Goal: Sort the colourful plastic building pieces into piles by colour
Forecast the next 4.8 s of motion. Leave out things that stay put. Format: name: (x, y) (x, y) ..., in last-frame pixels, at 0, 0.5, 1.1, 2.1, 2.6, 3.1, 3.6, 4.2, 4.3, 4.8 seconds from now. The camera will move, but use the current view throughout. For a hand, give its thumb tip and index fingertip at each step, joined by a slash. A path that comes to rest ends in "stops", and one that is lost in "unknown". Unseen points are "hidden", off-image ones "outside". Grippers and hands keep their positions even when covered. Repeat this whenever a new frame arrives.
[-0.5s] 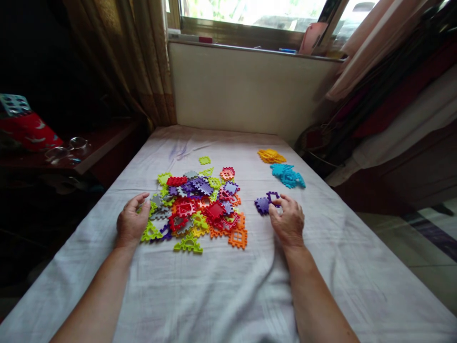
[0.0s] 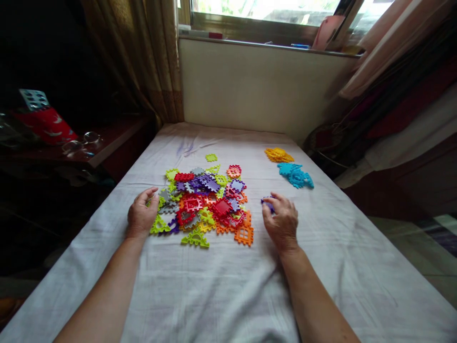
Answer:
purple open-frame piece: (174, 226) (173, 223) (179, 235) (255, 185) (274, 193) (277, 195) hidden hidden hidden hidden
solid purple square tile: (233, 205) (233, 205) (233, 205) (233, 205) (233, 205) (235, 202) (271, 197) (268, 193) stops
left hand: (156, 195)/(156, 189) (156, 195)/(156, 189) (153, 194)/(155, 189) (170, 198)/(171, 193) (170, 198)/(172, 196) (170, 198)/(172, 196) (170, 199)/(172, 196) (175, 202)/(175, 204) (172, 200)/(172, 203) (171, 199)/(172, 198)
right hand: (264, 204)/(261, 201) (174, 236)/(175, 231) (177, 213)/(176, 215) (257, 188)/(257, 186) (272, 194)/(272, 190) (235, 209)/(234, 198) (270, 197)/(271, 192) (209, 225)/(207, 214) (211, 217)/(208, 211) (228, 205)/(222, 204)

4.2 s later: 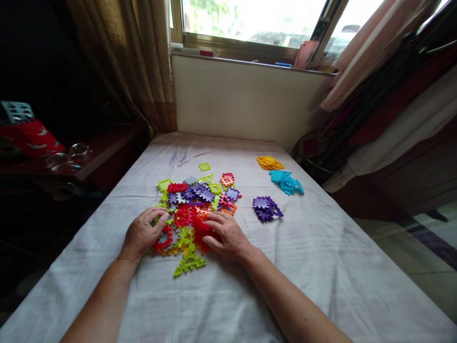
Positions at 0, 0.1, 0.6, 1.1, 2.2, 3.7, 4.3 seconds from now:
solid purple square tile: (232, 194) (232, 194) (232, 194) (232, 194) (232, 194) (266, 198) (265, 199)
right hand: (203, 238)/(201, 226) (205, 230)/(202, 223) (222, 216)/(217, 215) (224, 212)/(222, 203) (257, 202)/(253, 197) (277, 192)/(275, 191) (216, 201)/(217, 198)

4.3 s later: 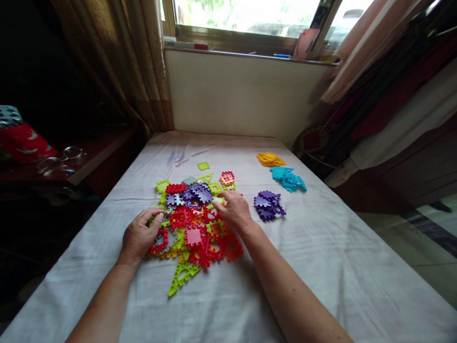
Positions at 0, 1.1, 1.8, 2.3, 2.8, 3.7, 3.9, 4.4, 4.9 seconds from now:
solid purple square tile: (203, 193) (279, 203) (277, 203) (277, 203) (277, 203) hidden hidden hidden hidden
purple square frame tile: hidden (199, 191) (199, 191) (197, 195) (245, 199) (257, 205) (257, 205) hidden hidden
right hand: (216, 201)/(217, 197) (280, 204)/(286, 203) (229, 207)/(227, 200) (197, 214)/(194, 209) (250, 202)/(249, 198) (266, 206)/(263, 202) (260, 207)/(255, 203) (253, 208)/(247, 206) (249, 210)/(244, 208)

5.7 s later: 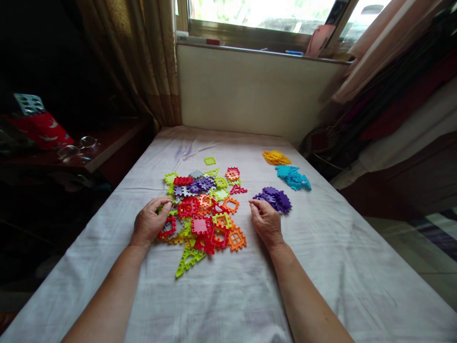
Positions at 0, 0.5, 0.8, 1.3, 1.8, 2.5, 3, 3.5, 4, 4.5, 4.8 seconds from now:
purple lattice tile: (206, 183) (206, 183) (203, 183) (236, 182) (266, 196) (270, 191) (270, 191) hidden hidden hidden hidden
purple patterned tile: (196, 188) (196, 188) (196, 188) (196, 188) (196, 188) (197, 188) (214, 182) (272, 194) stops
left hand: (169, 204)/(171, 203) (167, 203)/(170, 202) (167, 203)/(170, 202) (168, 203)/(170, 202) (168, 203)/(170, 202) (167, 203)/(170, 202) (167, 203)/(170, 202) (168, 203)/(169, 202) (158, 198)/(160, 196) (129, 195)/(137, 193) (127, 194)/(136, 192)
right hand: (253, 204)/(248, 203) (214, 192)/(212, 189) (205, 189)/(206, 187) (242, 186)/(238, 183) (275, 198)/(272, 194) (199, 192)/(201, 186) (220, 185)/(218, 187) (286, 193)/(284, 192) (259, 192)/(257, 187) (246, 199)/(241, 195) (248, 198)/(242, 195)

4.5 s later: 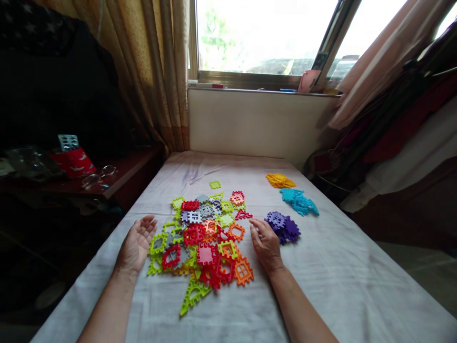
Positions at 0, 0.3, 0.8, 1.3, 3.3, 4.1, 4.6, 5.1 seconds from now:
purple window tile: (191, 217) (191, 217) (191, 217) (191, 217) (191, 217) (194, 215) (234, 212) (278, 221)
right hand: (252, 226)/(247, 221) (254, 225)/(248, 221) (255, 226)/(247, 222) (275, 221)/(268, 217) (229, 206)/(224, 207) (189, 216)/(191, 217) (240, 214)/(234, 213) (287, 221)/(283, 218)

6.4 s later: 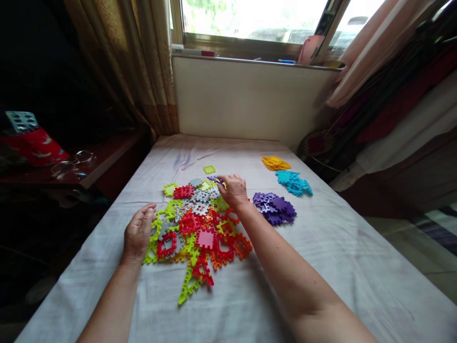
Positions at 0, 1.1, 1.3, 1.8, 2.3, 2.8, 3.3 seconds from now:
pile of purple tiles: (275, 209) (266, 192) (260, 184) (249, 165) stops
lime green square tile: (209, 170) (209, 170) (209, 170) (209, 170) (209, 170) (206, 170) (220, 192)
right hand: (219, 185)/(218, 180) (253, 197)/(262, 185) (249, 188)/(258, 178) (240, 169)/(249, 162) (239, 161)/(248, 154) (200, 174)/(203, 168) (217, 193)/(217, 189)

